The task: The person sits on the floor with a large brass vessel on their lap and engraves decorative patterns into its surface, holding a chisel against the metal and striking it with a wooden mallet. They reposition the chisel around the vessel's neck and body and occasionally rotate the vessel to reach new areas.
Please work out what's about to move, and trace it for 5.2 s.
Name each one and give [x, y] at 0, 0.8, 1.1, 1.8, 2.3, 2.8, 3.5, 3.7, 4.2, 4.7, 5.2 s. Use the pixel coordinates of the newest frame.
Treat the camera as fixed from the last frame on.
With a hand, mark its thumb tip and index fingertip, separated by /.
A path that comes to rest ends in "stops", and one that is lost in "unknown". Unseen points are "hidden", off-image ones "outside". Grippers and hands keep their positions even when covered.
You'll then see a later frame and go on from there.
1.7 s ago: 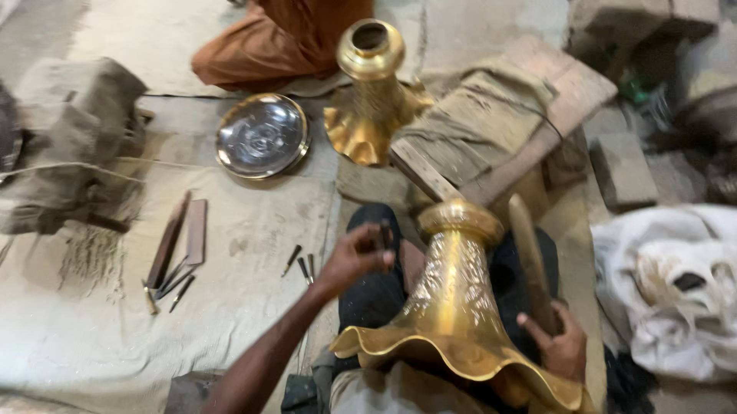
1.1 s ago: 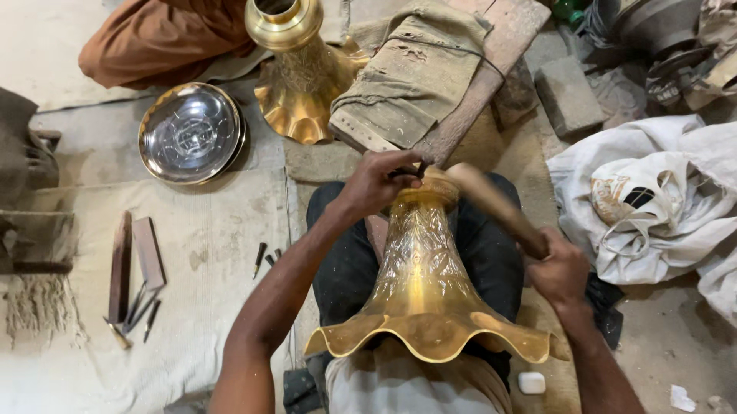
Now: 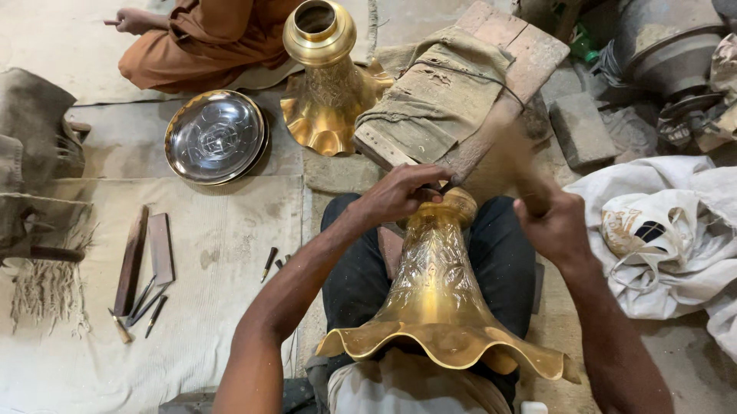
wooden stick mallet: [521, 170] [502, 180] [491, 187] [484, 184] [574, 159] [515, 177] [449, 176] [450, 167] [435, 164] [469, 159] [498, 167]
small dark metal chisel: [442, 187] [439, 190] [439, 189] [442, 188] [452, 184] [430, 184] [397, 192] [403, 186] [400, 188] [439, 183] [433, 188]
left hand: [440, 198]/[453, 181] [435, 199]/[450, 183] [435, 200]/[455, 181] [436, 196]/[452, 186] [443, 193]/[464, 180] [425, 193]/[440, 175] [410, 189]/[414, 181] [408, 194]/[410, 183] [406, 193]/[409, 179] [433, 194]/[444, 180] [429, 199]/[441, 186]
right hand: [520, 202]/[525, 183] [506, 211]/[517, 189] [517, 223]/[514, 198] [518, 223]/[519, 209] [512, 208]/[524, 206] [528, 213]/[538, 200] [524, 195]/[516, 178] [514, 176]/[518, 167] [504, 182]/[502, 164] [525, 194]/[524, 178] [509, 200]/[517, 189]

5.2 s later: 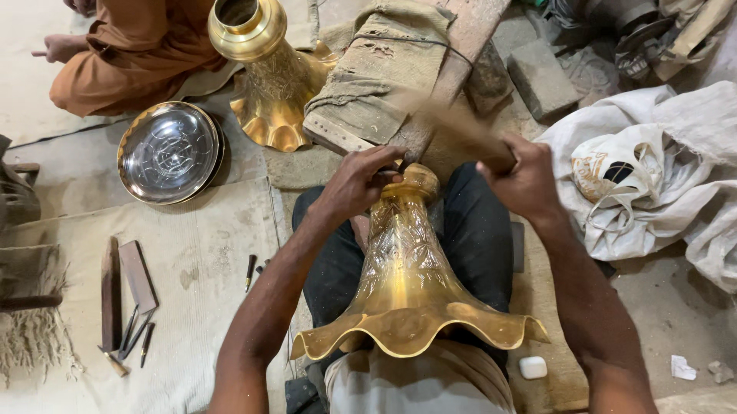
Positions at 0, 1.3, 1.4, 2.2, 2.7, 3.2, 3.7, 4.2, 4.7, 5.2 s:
wooden stick mallet: [463, 132] [463, 150] [515, 128] [458, 158] [465, 154] [494, 147] [494, 158] [474, 164] [468, 165] [476, 218]
small dark metal chisel: [402, 166] [413, 163] [416, 162] [417, 163] [422, 162] [421, 163] [420, 163] [423, 161] [425, 166] [293, 138]
left hand: [400, 177]/[410, 162] [415, 174]/[427, 156] [415, 175]/[428, 155] [411, 167]/[433, 156] [413, 171]/[433, 156] [412, 168]/[436, 154] [408, 169]/[430, 158] [411, 166]/[431, 160] [415, 169]/[435, 160] [311, 154]/[299, 122]
right hand: [479, 164]/[485, 151] [475, 177]/[484, 166] [470, 175]/[479, 175] [477, 185]/[485, 173] [475, 187]/[485, 181] [476, 189]/[488, 190] [474, 192]/[487, 193] [477, 197]/[491, 188] [479, 199]/[492, 197] [483, 260]/[501, 239]

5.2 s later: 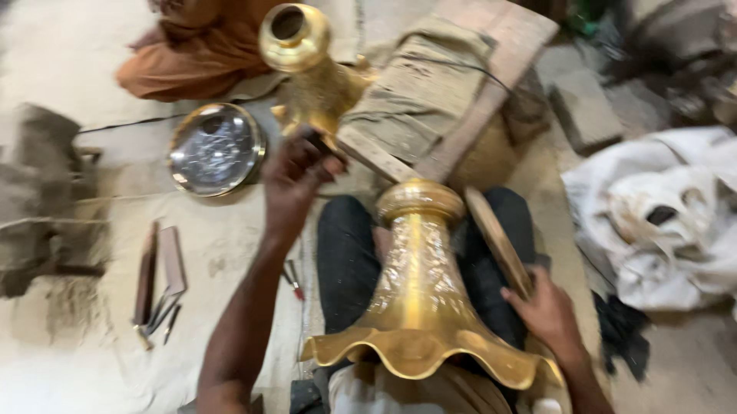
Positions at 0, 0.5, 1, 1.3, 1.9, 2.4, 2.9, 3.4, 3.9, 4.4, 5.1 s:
wooden stick mallet: [500, 244] [422, 114] [365, 133] [314, 163] [509, 147] [427, 178] [422, 169] [438, 150] [460, 162] [456, 180] [462, 166]
small dark metal chisel: [324, 148] hidden hidden hidden [399, 187] [397, 203] [401, 197] [406, 188] [410, 188] [409, 193] [415, 187]
right hand: [503, 288]/[524, 268] [442, 239]/[475, 170] [420, 255]/[442, 180] [365, 236]/[386, 179] [512, 212]/[539, 190] [501, 186]/[509, 179] [504, 181]/[510, 181] [507, 181]/[513, 174] [518, 200]/[515, 192] [527, 211]/[523, 197] [524, 211]/[518, 193]

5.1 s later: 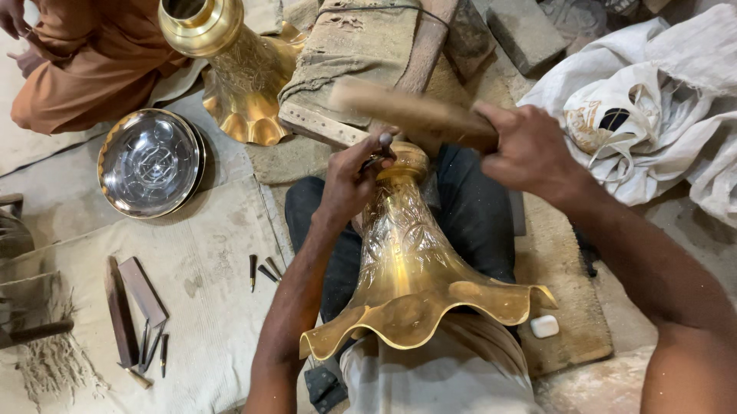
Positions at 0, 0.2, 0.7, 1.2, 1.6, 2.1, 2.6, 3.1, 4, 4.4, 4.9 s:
wooden stick mallet: [420, 116] [419, 121] [441, 77] [329, 131] [328, 134] [330, 130] [351, 134] [360, 146] [337, 126] [381, 153] [458, 142]
small dark metal chisel: [379, 149] [380, 152] [348, 156] [356, 173] [357, 170] [359, 169] [357, 171] [358, 175] [356, 174] [358, 175] [287, 169]
left hand: [385, 158]/[391, 142] [383, 157]/[392, 144] [375, 158]/[361, 143] [377, 158]/[366, 149] [379, 158]/[370, 149] [380, 159]/[373, 148] [378, 161]/[371, 146] [377, 161]/[370, 152] [374, 161]/[369, 154] [370, 165]/[371, 154] [313, 184]/[299, 167]
right hand: [490, 147]/[481, 130] [493, 147]/[485, 130] [478, 164]/[493, 113] [423, 172]/[388, 121] [409, 161]/[374, 122] [408, 162]/[375, 113] [410, 162]/[392, 116] [409, 170]/[391, 127] [424, 182]/[414, 128] [439, 194]/[426, 142] [485, 205]/[496, 163]

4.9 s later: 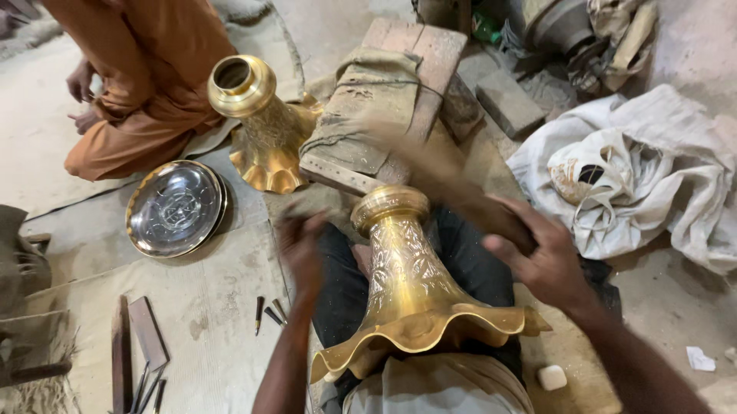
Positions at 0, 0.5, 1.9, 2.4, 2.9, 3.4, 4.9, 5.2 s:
engraved brass vessel with wavy rim: [407, 279] [414, 287] [418, 292] stops
wooden stick mallet: [455, 190] [522, 177] [488, 160] [497, 149] [481, 158] [491, 164] [429, 191] [415, 199]
small dark metal chisel: [298, 215] [288, 310] [384, 210] [387, 206] [387, 208] [388, 208] [387, 210] [381, 216]
left hand: [321, 230]/[310, 214] [297, 316]/[279, 299] [388, 213]/[392, 196] [391, 212]/[393, 190] [393, 215]/[395, 193] [390, 215]/[396, 194] [393, 214]/[397, 203] [390, 218]/[394, 210]
right hand: [482, 246]/[490, 208] [523, 233]/[511, 227] [460, 183]/[474, 189] [464, 186]/[473, 187] [465, 190]/[475, 196] [469, 202]/[473, 198] [479, 213]/[473, 202] [474, 216]/[469, 206]

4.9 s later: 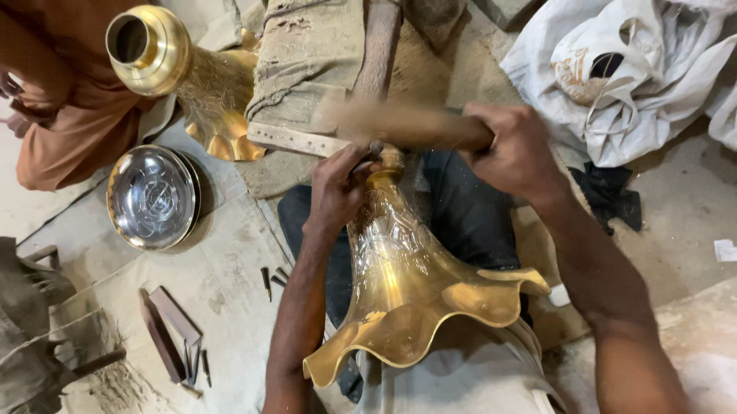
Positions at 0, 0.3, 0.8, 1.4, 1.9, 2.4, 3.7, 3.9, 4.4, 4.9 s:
wooden stick mallet: [412, 124] [398, 137] [414, 75] [330, 161] [313, 150] [313, 152] [314, 128] [335, 149] [348, 144] [370, 159]
small dark metal chisel: [370, 156] [365, 162] [324, 162] [340, 186] [342, 182] [344, 182] [350, 176] stops
left hand: [377, 158]/[379, 146] [375, 163]/[378, 153] [353, 161]/[342, 151] [354, 166]/[347, 154] [354, 165]/[349, 149] [356, 165]/[355, 155] [354, 169]/[359, 154] [357, 168]/[359, 150] [360, 166]/[367, 152] [354, 172]/[364, 157]
right hand: [473, 140]/[464, 128] [469, 144]/[461, 132] [455, 160]/[466, 100] [415, 197]/[386, 143] [405, 195]/[380, 136] [411, 192]/[387, 140] [418, 198]/[410, 142] [424, 200]/[417, 147] [433, 199]/[425, 147] [443, 203]/[436, 156]

